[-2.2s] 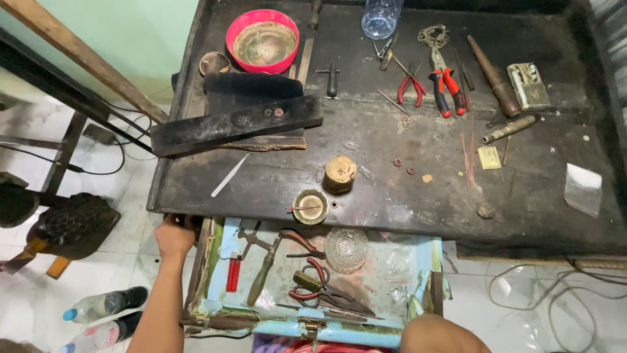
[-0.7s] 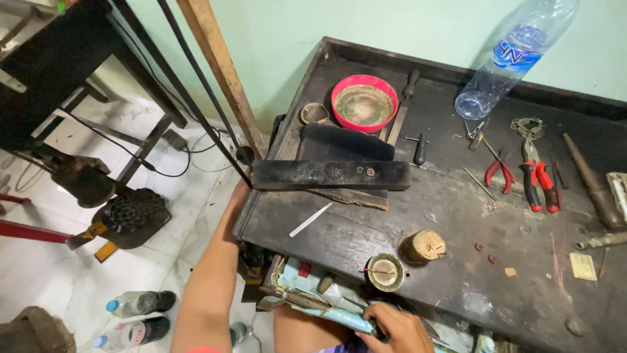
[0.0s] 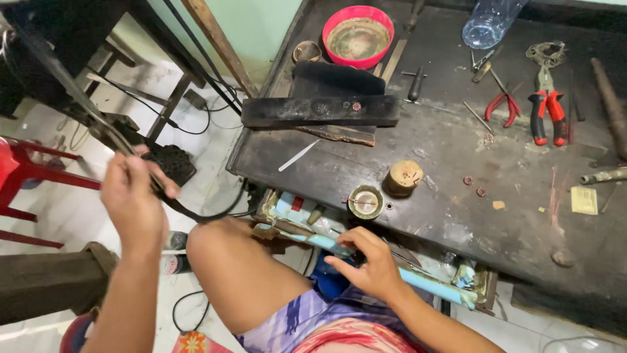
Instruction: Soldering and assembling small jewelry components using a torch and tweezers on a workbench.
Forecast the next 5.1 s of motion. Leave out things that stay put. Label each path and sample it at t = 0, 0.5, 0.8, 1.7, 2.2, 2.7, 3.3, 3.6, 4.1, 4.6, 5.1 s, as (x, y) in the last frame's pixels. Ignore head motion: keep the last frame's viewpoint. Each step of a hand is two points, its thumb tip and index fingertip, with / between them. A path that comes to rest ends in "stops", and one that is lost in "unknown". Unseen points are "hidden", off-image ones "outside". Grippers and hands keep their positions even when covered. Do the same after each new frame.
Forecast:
metal gas soldering torch with hose: (90, 110) (214, 188) (243, 184) (377, 198) (373, 201) (371, 201) (365, 201) (361, 196) (359, 188) (330, 179) (318, 150)
red lighter: (297, 204) (297, 204) (300, 206) (309, 214) (306, 190) (343, 144) (351, 161) (338, 160) hidden hidden hidden
left hand: (137, 156)/(149, 156) (247, 226)/(256, 221) (264, 217)/(279, 219) (302, 217)/(306, 211) (311, 194)/(316, 194) (352, 142)/(343, 150) (349, 143)/(358, 164) (335, 142)/(349, 163) (323, 199)/(322, 214) (317, 215)/(319, 202) (303, 183)/(309, 158)
right hand: (326, 259)/(335, 245) (267, 255)/(272, 244) (291, 234)/(282, 235) (359, 247)/(347, 233) (355, 255)/(380, 220) (352, 256)/(380, 220) (342, 257)/(372, 218) (336, 255)/(367, 214) (336, 240)/(366, 198) (318, 224)/(334, 185) (369, 240)/(376, 200)

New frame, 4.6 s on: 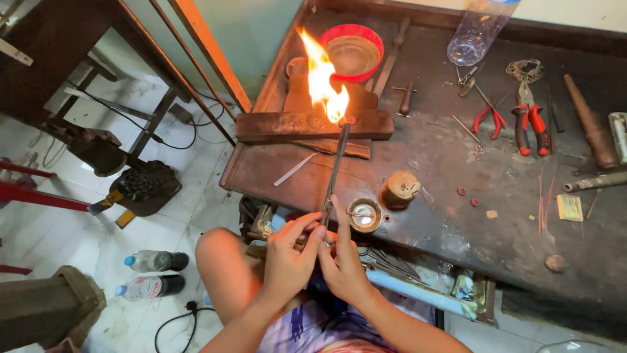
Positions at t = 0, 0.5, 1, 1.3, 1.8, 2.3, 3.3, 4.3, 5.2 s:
metal gas soldering torch with hose: (330, 191) (319, 162) (322, 160) (309, 167) (311, 167) (323, 165) (318, 155) (322, 162) (316, 162)
left hand: (319, 229)/(320, 216) (305, 197)/(310, 171) (306, 194)/(312, 167) (295, 198)/(299, 174) (293, 200)/(301, 174) (304, 198)/(312, 172) (300, 188)/(308, 162) (306, 195)/(312, 171) (301, 193)/(307, 170)
right hand: (319, 238)/(334, 197) (372, 253)/(377, 212) (428, 215)/(437, 186) (415, 199)/(426, 175) (407, 205)/(424, 181) stops

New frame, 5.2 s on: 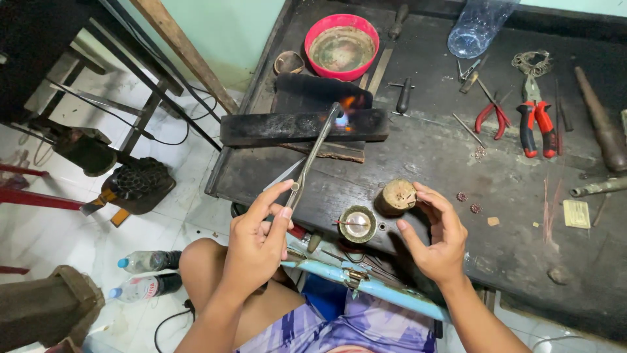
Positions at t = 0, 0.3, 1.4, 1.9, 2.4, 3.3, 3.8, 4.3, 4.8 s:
metal gas soldering torch with hose: (303, 176) (304, 173) (302, 161) (303, 163) (302, 166) (287, 158) (306, 179) (314, 160) (287, 155)
left hand: (286, 210)/(293, 184) (284, 210)/(293, 184) (277, 193)/(291, 166) (277, 199)/(290, 171) (276, 201)/(289, 174) (264, 192)/(272, 162) (278, 215)/(293, 188) (286, 195)/(302, 170) (267, 187)/(274, 157)

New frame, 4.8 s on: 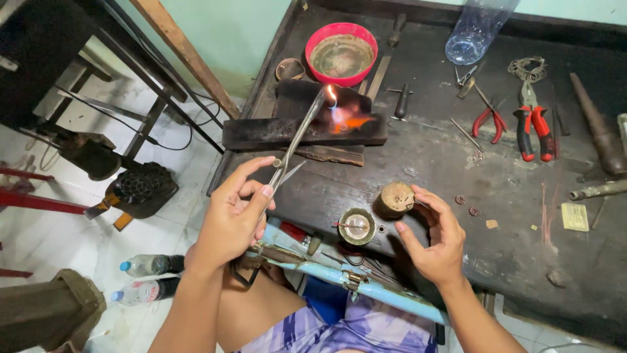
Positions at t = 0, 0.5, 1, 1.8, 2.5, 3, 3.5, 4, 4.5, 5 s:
metal gas soldering torch with hose: (287, 158) (299, 181) (298, 164) (294, 168) (291, 172) (304, 189) (275, 162) (330, 186) (316, 181) (313, 200)
left hand: (267, 189)/(275, 160) (278, 217)/(285, 189) (276, 195)/(287, 169) (271, 205)/(282, 178) (273, 209)/(280, 182) (284, 221)/(293, 194) (261, 197)/(262, 169) (305, 221)/(320, 197) (299, 218)/(305, 192) (295, 239)/(301, 215)

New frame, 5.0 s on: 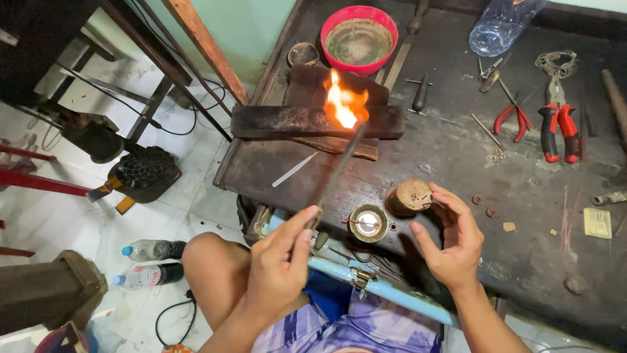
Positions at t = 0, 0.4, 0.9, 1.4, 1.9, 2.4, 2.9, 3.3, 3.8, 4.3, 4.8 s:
metal gas soldering torch with hose: (326, 193) (354, 204) (314, 197) (306, 190) (278, 169) (264, 151) (277, 129) (345, 157) (371, 184) (368, 185) (294, 127)
left hand: (306, 233)/(313, 209) (326, 245)/(341, 225) (305, 233)/(302, 209) (298, 225)/(293, 202) (270, 206)/(265, 180) (252, 185)/(247, 158) (257, 160)/(260, 129) (312, 192)/(334, 167) (334, 234)/(360, 199) (334, 231)/(359, 199) (270, 158)/(275, 128)

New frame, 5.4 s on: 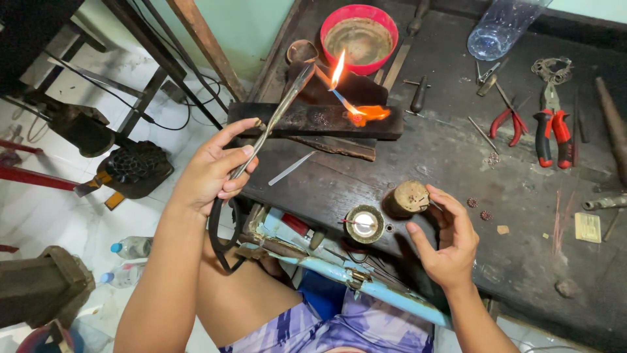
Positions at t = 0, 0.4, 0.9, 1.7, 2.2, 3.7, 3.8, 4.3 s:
metal gas soldering torch with hose: (272, 123) (264, 131) (286, 163) (351, 188) (360, 189) (325, 169) (328, 170) (297, 159)
left hand: (250, 150)/(254, 123) (243, 160)/(246, 132) (266, 200)/(268, 168) (313, 232)/(336, 207) (322, 230)/(349, 204) (302, 205)/(310, 178) (306, 205)/(317, 179) (277, 193)/(280, 163)

